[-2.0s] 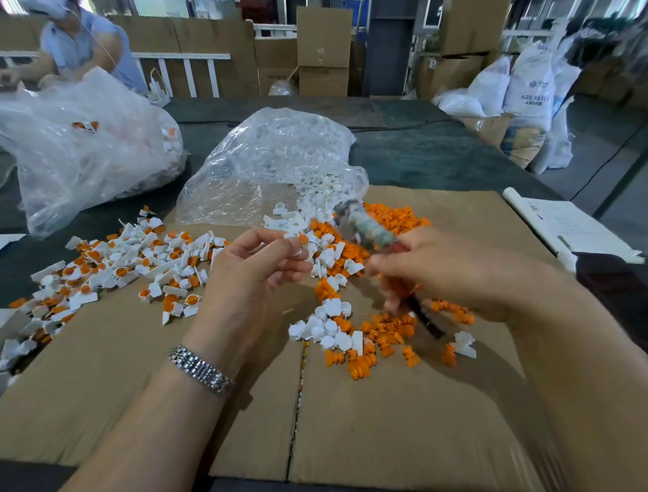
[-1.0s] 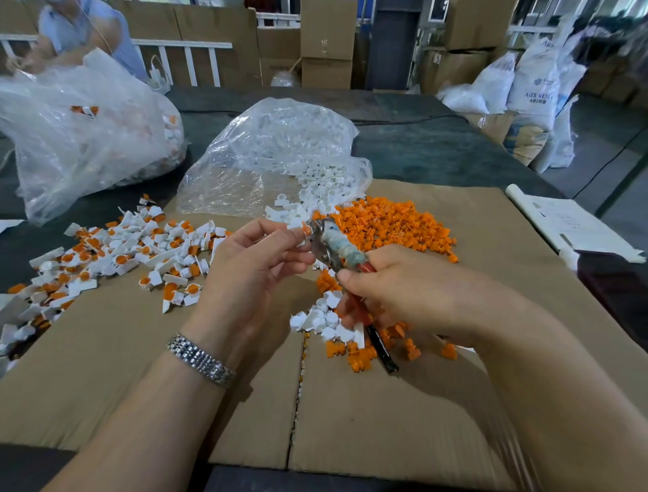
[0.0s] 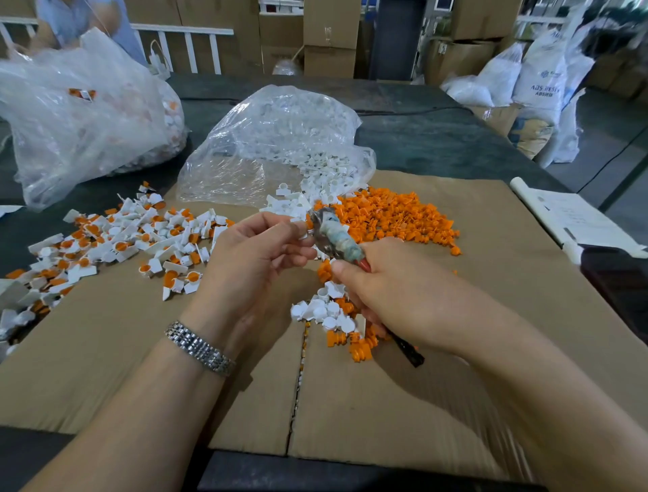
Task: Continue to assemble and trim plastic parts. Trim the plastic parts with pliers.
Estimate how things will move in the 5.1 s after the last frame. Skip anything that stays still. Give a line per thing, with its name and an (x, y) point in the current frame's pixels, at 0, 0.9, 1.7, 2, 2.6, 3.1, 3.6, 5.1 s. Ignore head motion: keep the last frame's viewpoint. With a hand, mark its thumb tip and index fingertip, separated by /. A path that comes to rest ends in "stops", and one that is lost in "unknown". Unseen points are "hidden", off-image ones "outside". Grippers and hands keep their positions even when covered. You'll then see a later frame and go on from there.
pliers with taped red and black handles: (360, 272) (425, 232) (475, 234) stops
white and orange plastic assembly: (307, 229) (291, 240) hidden hidden hidden hidden hidden hidden
white plastic part: hidden hidden hidden hidden (332, 273) (320, 248) (327, 258) (320, 234)
orange plastic cap: hidden hidden hidden hidden hidden (346, 248) (339, 251) (332, 230)
left hand: (305, 231)/(302, 231) (283, 229)/(289, 232) (327, 257)/(331, 257) (331, 277)/(339, 269) (340, 276)/(345, 261) (318, 247)/(337, 246) (329, 269)/(334, 234) (315, 241)/(327, 226)
right hand: (328, 261)/(357, 293) (382, 241)/(413, 227) (392, 269)/(386, 269) (358, 241)/(353, 244) (354, 242)/(358, 228) (348, 240)/(350, 239) (344, 245)/(342, 243) (338, 242)/(332, 221)

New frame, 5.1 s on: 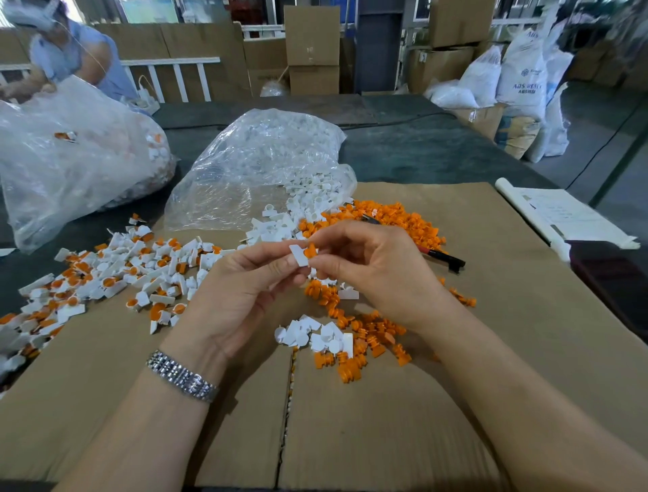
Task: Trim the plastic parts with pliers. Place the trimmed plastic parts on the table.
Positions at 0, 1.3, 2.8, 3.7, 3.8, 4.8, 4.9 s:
pliers with taped red and black handles: (419, 249) (419, 249) (335, 281) (327, 290) (340, 284) (380, 244) (380, 244)
white plastic part: (299, 256) (302, 261) (267, 235) (276, 245) (275, 244) hidden hidden
orange plastic cap: (310, 251) (311, 259) (276, 234) (282, 239) (280, 238) hidden hidden
left hand: (294, 263)/(305, 247) (300, 256)/(305, 253) (274, 239)/(264, 233) (272, 240)/(275, 243) (268, 240)/(272, 243) (319, 285)/(330, 262) (319, 288)/(330, 271)
right hand: (316, 262)/(310, 241) (312, 266)/(309, 247) (325, 282)/(329, 298) (305, 279)/(316, 313) (318, 267)/(323, 293) (363, 279)/(374, 275) (366, 275)/(372, 268)

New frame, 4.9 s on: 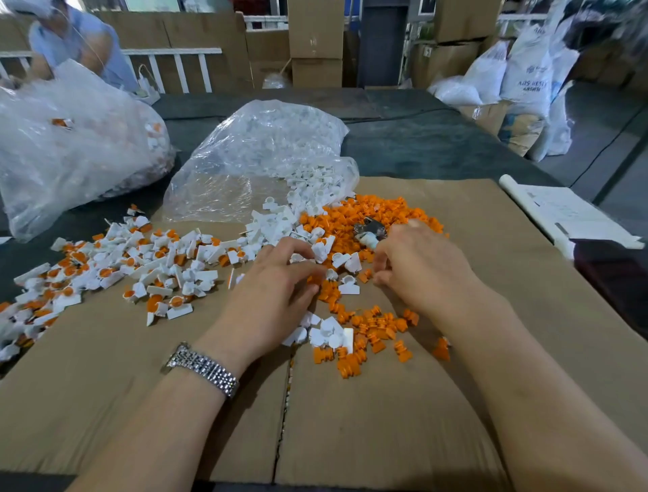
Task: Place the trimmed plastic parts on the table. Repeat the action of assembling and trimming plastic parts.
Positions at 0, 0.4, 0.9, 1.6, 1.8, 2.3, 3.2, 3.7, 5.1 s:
pliers with taped red and black handles: (382, 239) (382, 239) (382, 239) (382, 239) (382, 239) (382, 239) (382, 239) (382, 239) (332, 278)
white plastic part: hidden hidden (316, 298) (311, 254) (308, 252) (304, 248) (305, 251) (303, 247) (276, 233)
orange plastic cap: hidden hidden hidden (327, 238) (318, 247) (311, 242) (314, 250) (313, 249) (285, 231)
left hand: (320, 282)/(331, 265) (309, 300)/(309, 284) (320, 306)/(319, 295) (308, 269)/(315, 245) (308, 264)/(313, 241) (305, 255)/(305, 236) (304, 250)/(309, 246) (304, 257)/(309, 249) (284, 238)/(273, 233)
right hand: (368, 270)/(374, 263) (384, 271)/(365, 266) (362, 253)/(355, 248) (338, 237)/(336, 233) (329, 240)/(329, 239) (313, 243)/(320, 243) (315, 261)/(315, 239) (314, 258)/(314, 236) (319, 278)/(320, 297)

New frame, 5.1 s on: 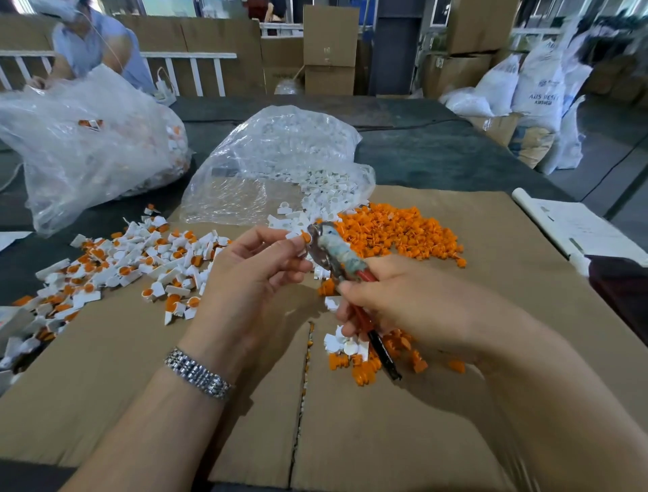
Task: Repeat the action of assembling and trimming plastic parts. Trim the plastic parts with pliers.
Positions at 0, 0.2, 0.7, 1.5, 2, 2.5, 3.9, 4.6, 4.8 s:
pliers with taped red and black handles: (352, 286) (349, 291) (362, 291) (406, 264) (435, 268) stops
white plastic part: (297, 239) (298, 244) (302, 246) (317, 253) (325, 265) (326, 274) hidden hidden hidden
orange plastic cap: (306, 237) (306, 243) (310, 242) (320, 253) (326, 262) (332, 270) hidden hidden hidden
white plastic part: hidden hidden hidden hidden hidden hidden (331, 280) (341, 256) (338, 256)
orange plastic cap: hidden hidden hidden hidden hidden hidden (373, 274) (349, 256) (346, 260)
left hand: (304, 244)/(294, 239) (306, 250)/(297, 245) (307, 253)/(300, 251) (309, 251)/(312, 253) (319, 262)/(322, 265) (318, 265)/(323, 271) (332, 286)/(329, 285) (342, 275)/(337, 261) (336, 272)/(336, 252)
right hand: (338, 285)/(339, 304) (329, 289)/(336, 314) (329, 280)/(345, 310) (367, 267)/(403, 252) (330, 264)/(344, 277) (324, 279)/(344, 282) (374, 267)/(375, 271) (355, 258)/(355, 259) (350, 263)/(354, 262)

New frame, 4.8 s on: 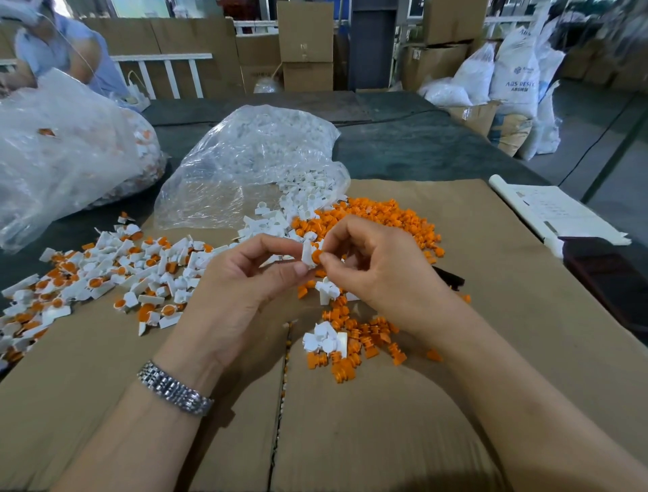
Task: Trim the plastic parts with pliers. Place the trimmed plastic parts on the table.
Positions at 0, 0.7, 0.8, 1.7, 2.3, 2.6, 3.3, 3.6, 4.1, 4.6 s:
pliers with taped red and black handles: (437, 271) (437, 271) (437, 271) (437, 271) (437, 271) (391, 270) (328, 283) (327, 290) (327, 295) (336, 295)
white plastic part: (308, 254) (304, 257) (297, 250) (287, 247) (291, 254) (290, 254) (271, 241) (271, 244) (273, 250) (279, 255)
orange plastic cap: (317, 257) (312, 250) (307, 246) (297, 252) (300, 255) (298, 255) (280, 239) (280, 242) (281, 248) hidden
left hand: (306, 270)/(306, 250) (308, 265)/(303, 250) (304, 259)/(298, 245) (291, 261)/(288, 252) (297, 259)/(296, 251) (296, 258)/(293, 248) (278, 245)/(269, 241) (278, 248)/(272, 245) (283, 256)/(276, 251) (277, 249)/(280, 250)
right hand: (322, 260)/(326, 259) (313, 250)/(317, 254) (311, 249)/(315, 253) (312, 249)/(307, 241) (332, 236)/(338, 240) (372, 272)/(398, 264) (316, 273)/(333, 306) (311, 284)/(332, 311) (311, 281)/(329, 312) (309, 278)/(330, 319)

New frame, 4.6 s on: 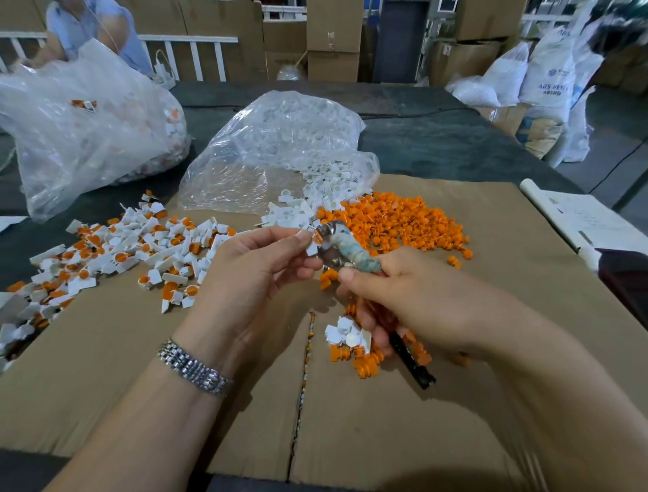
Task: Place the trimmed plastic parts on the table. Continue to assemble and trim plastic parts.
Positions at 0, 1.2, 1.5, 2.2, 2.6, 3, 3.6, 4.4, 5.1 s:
pliers with taped red and black handles: (371, 289) (490, 274) stops
white plastic part: hidden hidden hidden hidden (328, 264) (335, 269) (336, 237) (329, 237) (328, 240)
orange plastic cap: hidden hidden hidden (371, 252) (348, 260) (347, 253) (346, 242) (341, 235) (340, 243)
left hand: (310, 237)/(310, 239) (308, 260)/(316, 255) (333, 278)/(342, 259) (325, 273)/(334, 270) (330, 268)/(332, 270) (327, 266)/(323, 268) (329, 262)/(337, 245) (333, 250)/(338, 231) (332, 250)/(337, 237)
right hand: (340, 270)/(357, 313) (360, 271)/(376, 269) (350, 291)/(347, 283) (364, 259)/(369, 247) (345, 250)/(347, 250) (341, 259)/(341, 260) (354, 237)/(353, 236) (348, 246)/(338, 219) (345, 252)/(335, 229)

